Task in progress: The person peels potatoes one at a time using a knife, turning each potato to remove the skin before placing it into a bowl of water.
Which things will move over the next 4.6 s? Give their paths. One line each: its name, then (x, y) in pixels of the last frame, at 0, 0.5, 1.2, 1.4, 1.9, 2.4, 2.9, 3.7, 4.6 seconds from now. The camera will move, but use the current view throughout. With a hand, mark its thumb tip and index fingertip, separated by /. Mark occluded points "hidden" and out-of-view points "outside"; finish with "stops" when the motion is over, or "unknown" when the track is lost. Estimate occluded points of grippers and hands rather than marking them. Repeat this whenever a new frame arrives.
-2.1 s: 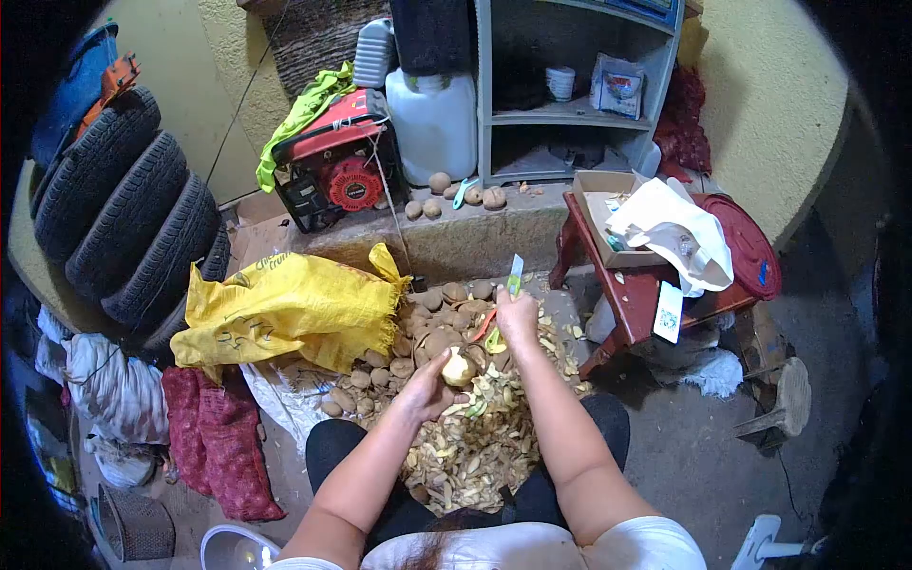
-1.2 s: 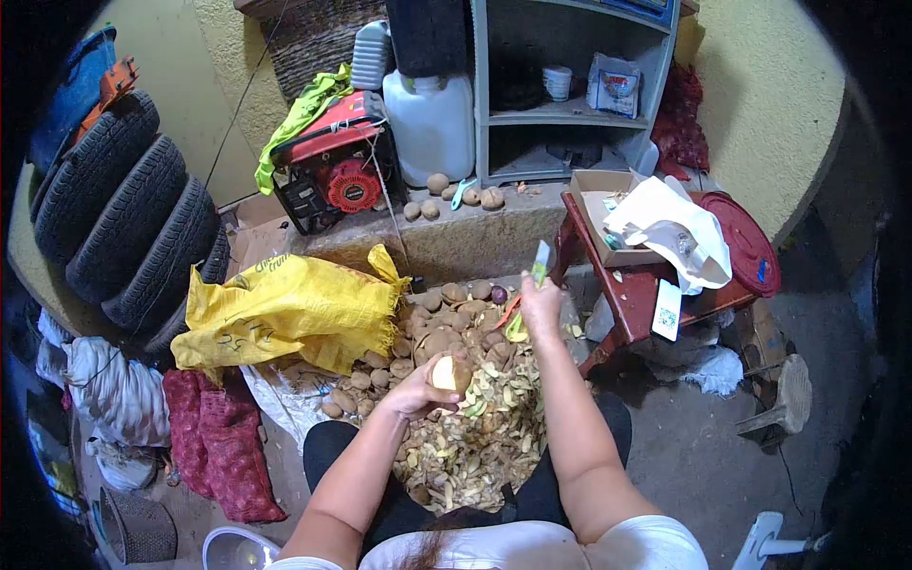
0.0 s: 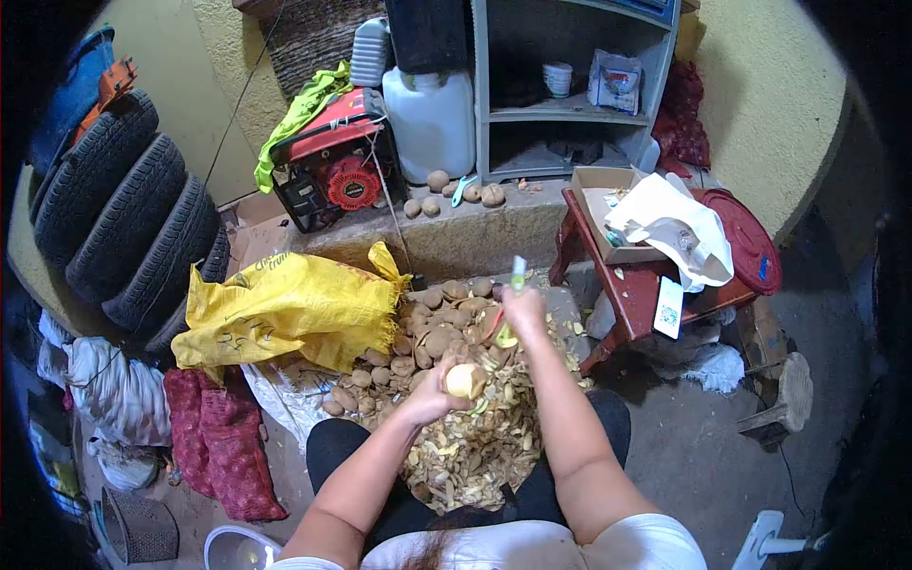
small round potato: (465, 380) (465, 375) (452, 363) (454, 367) (459, 377) (452, 369) (460, 374) (451, 387) hidden
green knife and orange peeler bunch: (509, 304) (490, 308) (504, 296) (490, 302) (507, 305) (510, 296) (523, 292) (519, 303) (538, 351)
left hand: (475, 404)/(472, 369) (473, 393)/(457, 363) (442, 354)/(458, 351) (439, 352)/(460, 354) (449, 360)/(464, 363) (439, 350)/(457, 353) (451, 356)/(456, 361) (441, 361)/(457, 373) outside
right hand: (506, 284)/(514, 298) (484, 289)/(491, 301) (501, 277)/(506, 292) (485, 285)/(491, 299) (502, 288)/(508, 302) (505, 275)/(510, 291) (521, 271)/(527, 285) (515, 283)/(521, 297) (527, 339)/(535, 344)

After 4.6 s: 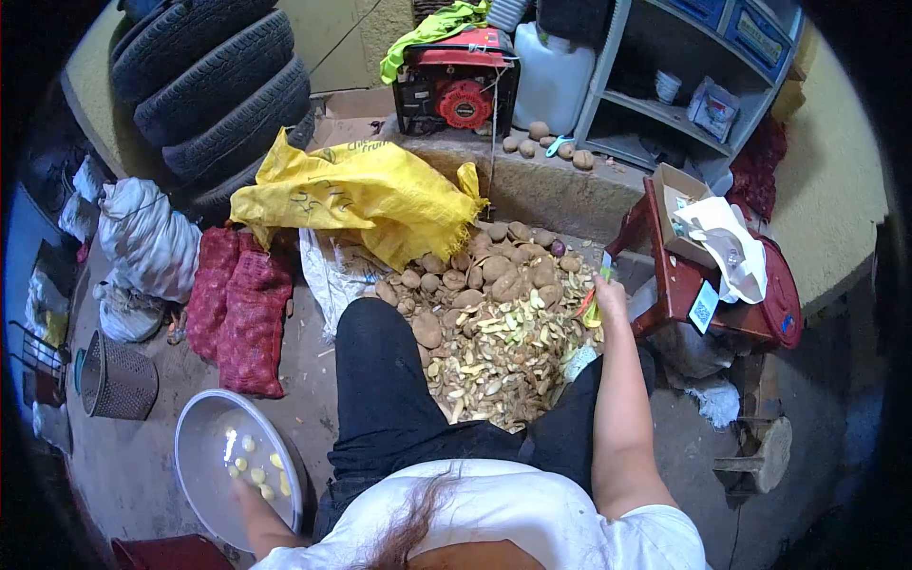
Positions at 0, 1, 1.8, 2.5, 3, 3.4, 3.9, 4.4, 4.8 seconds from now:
large oblong potato: (426, 329) (426, 329) (468, 301) (485, 242) (493, 237) (494, 240) (489, 238) stops
green knife and orange peeler bunch: (598, 289) (572, 278) (576, 275) (529, 266) (527, 265) (526, 264) (521, 265) (524, 266) (544, 269)
left hand: (233, 470)/(240, 471) (429, 358)/(430, 354) (465, 287)/(473, 294) (484, 239)/(487, 223) (506, 242)/(501, 218) (512, 244)/(504, 223) (515, 243)/(502, 222) (510, 239)/(500, 224) (498, 226)/(490, 217)
right hand: (594, 274)/(596, 284) (564, 267)/(575, 282) (571, 264)/(576, 275) (524, 259)/(528, 266) (525, 266)/(536, 265) (525, 270)/(535, 270) (526, 273)/(531, 271) (522, 270)/(529, 271) (542, 262)/(547, 265)

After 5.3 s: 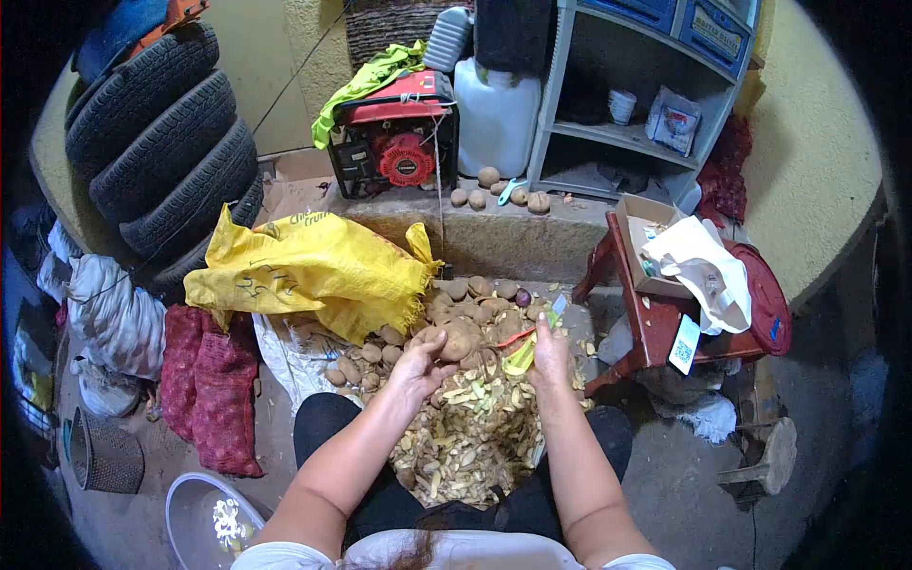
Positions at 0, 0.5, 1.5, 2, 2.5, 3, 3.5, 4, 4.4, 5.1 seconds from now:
large oblong potato: (456, 341) (465, 364) (478, 393) (477, 398) (473, 380) (477, 384) (480, 398) (480, 395) (485, 401) (480, 384)
green knife and orange peeler bunch: (536, 333) (540, 324) (529, 333) (534, 335) (555, 331) (534, 328) (535, 332) (521, 339) (536, 338) (557, 329)
left hand: (439, 330)/(445, 326) (454, 341)/(464, 347) (485, 358)/(493, 362) (477, 362)/(486, 365) (463, 360)/(482, 368) (467, 362)/(484, 367) (473, 372)/(492, 381) (468, 368)/(488, 375) (480, 374)/(496, 383) (466, 364)/(487, 371)
right hand: (539, 317)/(532, 319) (537, 310)/(540, 319) (524, 323)/(527, 333) (531, 325)/(532, 335) (552, 320)/(554, 327) (530, 320)/(534, 330) (531, 323)/(538, 332) (517, 332)/(526, 340) (531, 331)/(534, 341) (554, 319)/(557, 327)

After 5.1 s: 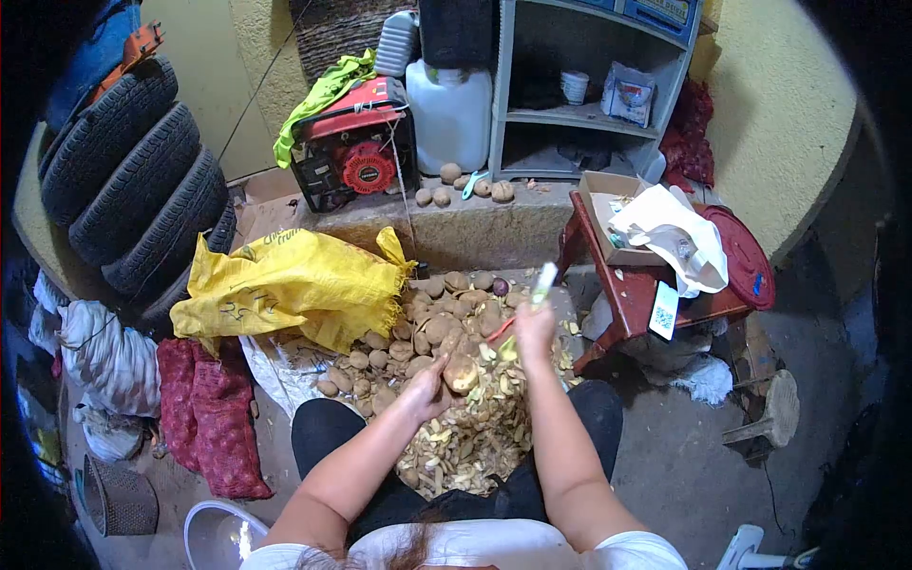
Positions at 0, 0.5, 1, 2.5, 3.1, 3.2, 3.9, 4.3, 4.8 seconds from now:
green knife and orange peeler bunch: (527, 311) (503, 321) (535, 312) (539, 312) (507, 317) (502, 317) (529, 315) stops
left hand: (444, 356)/(466, 360) (447, 355)/(466, 361) (446, 358)/(462, 368) (442, 355)/(464, 361) (446, 348)/(469, 354) (448, 350)/(471, 357) (458, 360)/(477, 375) (444, 355)/(465, 364) (449, 358)/(466, 366)
right hand: (523, 301)/(527, 309) (497, 312)/(505, 321) (534, 300)/(538, 307) (531, 302)/(536, 312) (498, 307)/(506, 318) (495, 308)/(502, 319) (525, 303)/(530, 316) (516, 302)/(522, 311) (516, 299)/(521, 311)

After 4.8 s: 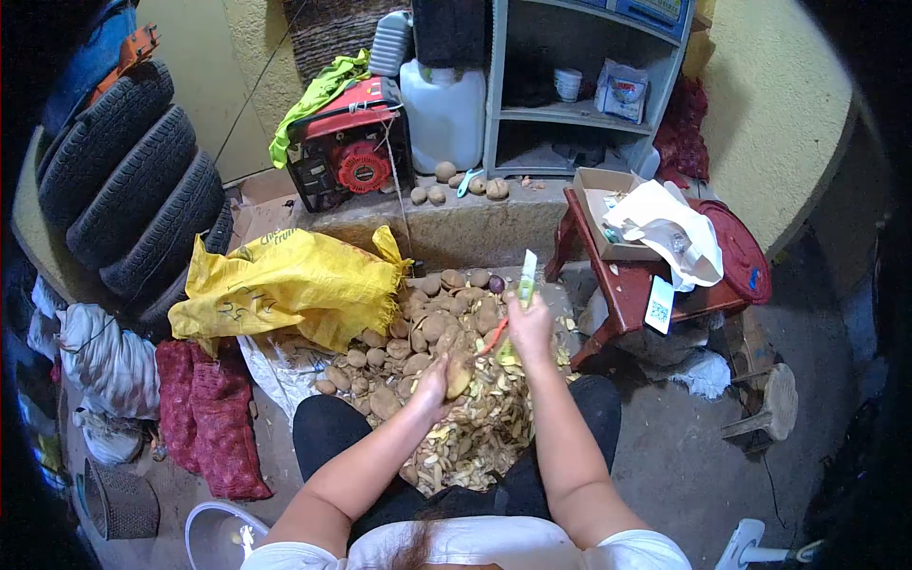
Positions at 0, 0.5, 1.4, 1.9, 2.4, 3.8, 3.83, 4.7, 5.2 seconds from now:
large oblong potato: (457, 376) (433, 361) (434, 359) (438, 354) (434, 357) (453, 365) (455, 366) (466, 384) (458, 376)
green knife and orange peeler bunch: (517, 306) (456, 360) (502, 351) (460, 365) (508, 347) (516, 315) (513, 316) (533, 310) (538, 307)
left hand: (445, 353)/(462, 361) (416, 339)/(434, 348) (424, 339)/(441, 351) (425, 337)/(437, 345) (421, 333)/(442, 346) (440, 344)/(457, 348) (442, 345)/(459, 349) (461, 360)/(472, 365) (447, 357)/(463, 363)
right hand: (511, 293)/(516, 305) (468, 367)/(472, 367) (502, 357)/(508, 351) (473, 369)/(477, 369) (502, 352)/(511, 349) (512, 299)/(512, 311) (510, 299)/(511, 311) (533, 296)/(536, 310) (540, 291)/(539, 303)

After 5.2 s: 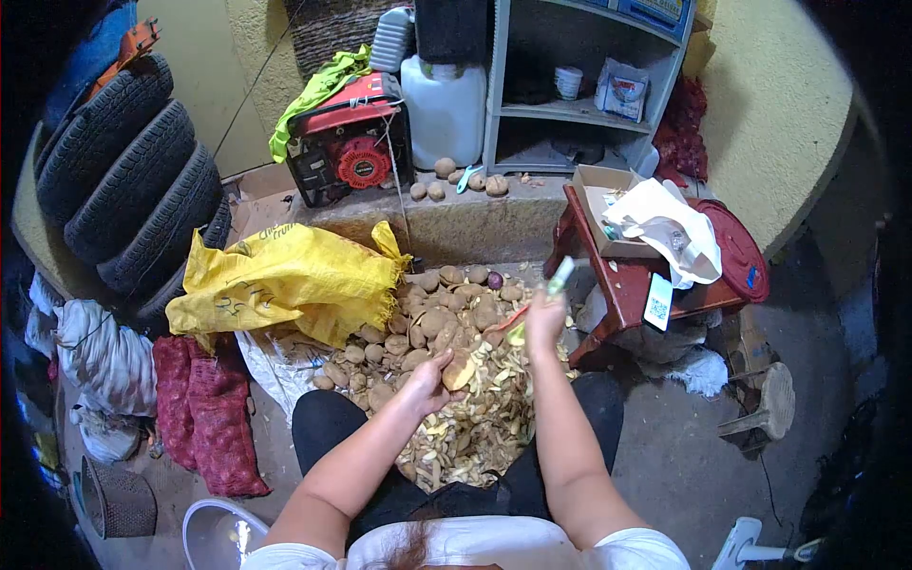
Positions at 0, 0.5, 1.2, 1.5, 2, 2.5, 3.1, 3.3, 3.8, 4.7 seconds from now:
large oblong potato: (459, 370) (457, 376) (468, 368) (469, 374) (475, 382) (472, 381) (465, 375) (457, 367) (464, 379) (471, 384)
green knife and orange peeler bunch: (539, 302) (501, 310) (518, 306) (501, 307) (495, 314) (505, 312) (544, 297) (534, 301) (505, 311) (517, 307)
left hand: (448, 352)/(464, 357) (450, 347)/(464, 353) (479, 392)/(468, 345) (481, 395)/(464, 346) (479, 408)/(482, 360) (475, 408)/(482, 357) (472, 401)/(478, 362) (468, 365)/(464, 349) (453, 351)/(474, 364) (466, 358)/(471, 361)
right hand: (540, 286)/(540, 298) (500, 297)/(504, 310) (518, 288)/(518, 301) (494, 293)/(499, 306) (489, 300)/(498, 312) (501, 298)/(507, 311) (542, 285)/(542, 297) (532, 286)/(536, 297) (500, 296)/(508, 307) (517, 288)/(521, 299)

